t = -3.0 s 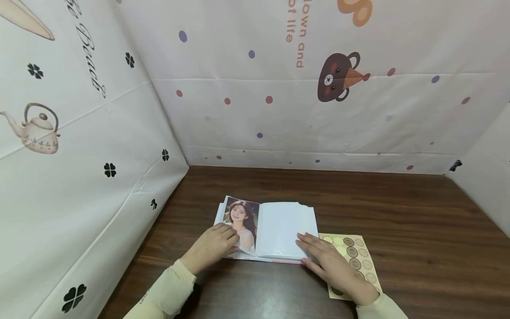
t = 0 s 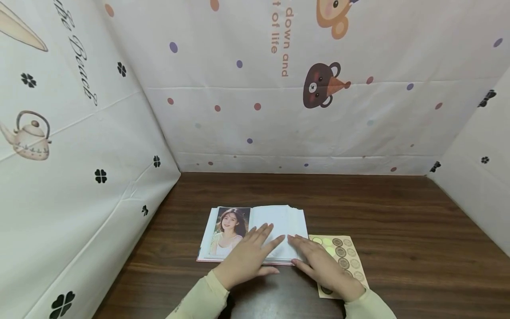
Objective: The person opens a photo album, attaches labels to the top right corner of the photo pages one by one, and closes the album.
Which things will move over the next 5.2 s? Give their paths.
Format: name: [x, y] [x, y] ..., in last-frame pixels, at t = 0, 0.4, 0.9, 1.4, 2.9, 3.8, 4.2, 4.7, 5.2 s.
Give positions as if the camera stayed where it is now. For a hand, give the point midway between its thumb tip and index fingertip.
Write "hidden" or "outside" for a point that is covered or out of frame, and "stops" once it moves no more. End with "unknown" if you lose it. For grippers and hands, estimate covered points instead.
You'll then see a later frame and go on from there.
yellow sheet of round stickers: [339, 266] [339, 266] [339, 266] [339, 266] [339, 267] [332, 264] [325, 268] stops
right hand: [292, 251] [291, 250] [308, 238] [338, 239] [342, 251] [336, 249] [329, 254] stops

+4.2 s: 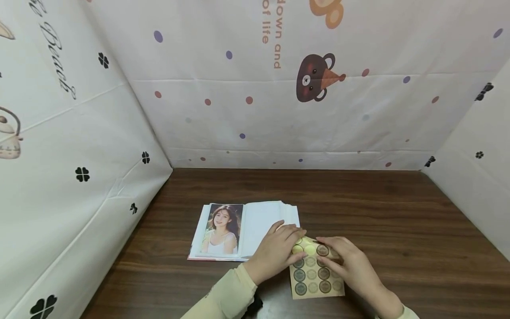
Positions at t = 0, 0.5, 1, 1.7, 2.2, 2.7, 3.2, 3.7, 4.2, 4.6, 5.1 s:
round brown sticker: [321, 242] [321, 242] [321, 242] [321, 242] [317, 239] [315, 240] [315, 241] [314, 241] [314, 241] [312, 239] [312, 235]
left hand: [309, 245] [307, 249] [307, 251] [317, 250] [316, 249] [319, 248] [320, 250] [319, 250] [319, 250] [317, 248] [316, 245]

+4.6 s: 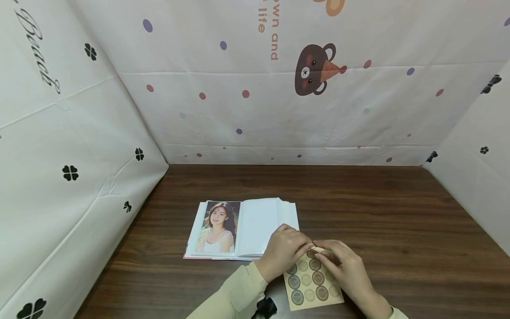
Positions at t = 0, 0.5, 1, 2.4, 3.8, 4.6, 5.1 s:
yellow sheet of round stickers: [312, 275] [311, 274] [313, 274] [324, 265] [323, 270] stops
round brown sticker: [310, 244] [310, 240] [309, 237] [284, 230] [281, 234] [285, 239] [289, 239]
left hand: [316, 247] [315, 245] [313, 240] [288, 232] [284, 241] [287, 246] [288, 246]
right hand: [319, 255] [320, 254] [321, 252] [335, 244] [302, 232] [289, 240] [293, 240]

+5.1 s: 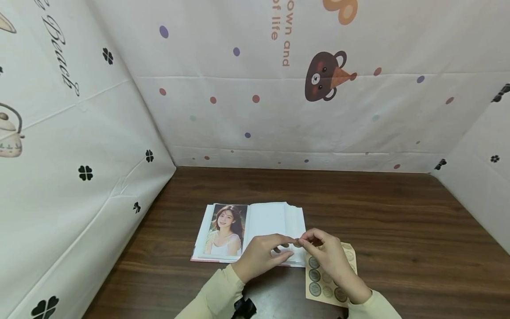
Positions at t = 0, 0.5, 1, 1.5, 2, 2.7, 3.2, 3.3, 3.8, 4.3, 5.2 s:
round brown sticker: [297, 243] [300, 241] [301, 241] [298, 239] [268, 212] [246, 203] [242, 210] stops
left hand: [297, 250] [295, 249] [287, 262] [287, 263] [286, 260] [272, 261] stops
right hand: [302, 244] [305, 243] [306, 243] [302, 241] [272, 212] [249, 203] [245, 210] [245, 210] [243, 212] [244, 212] [246, 208]

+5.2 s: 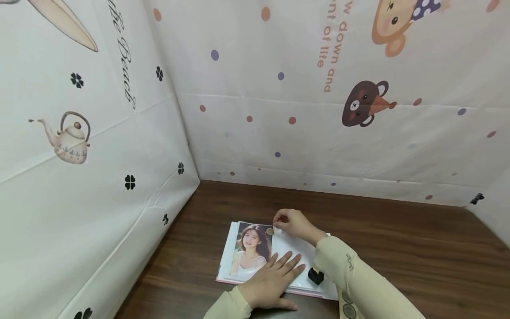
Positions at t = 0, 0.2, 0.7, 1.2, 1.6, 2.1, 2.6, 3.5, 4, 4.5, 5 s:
right hand: [276, 226] [280, 223] [317, 244] [327, 282] [325, 285] stops

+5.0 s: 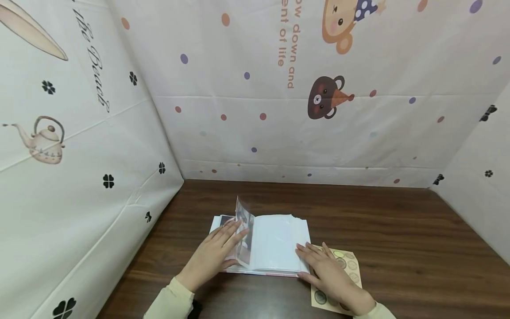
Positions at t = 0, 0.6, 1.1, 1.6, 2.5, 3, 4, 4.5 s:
left hand: [244, 249] [234, 253] [230, 258] [232, 269] [239, 263] [246, 262] [296, 266] [298, 272]

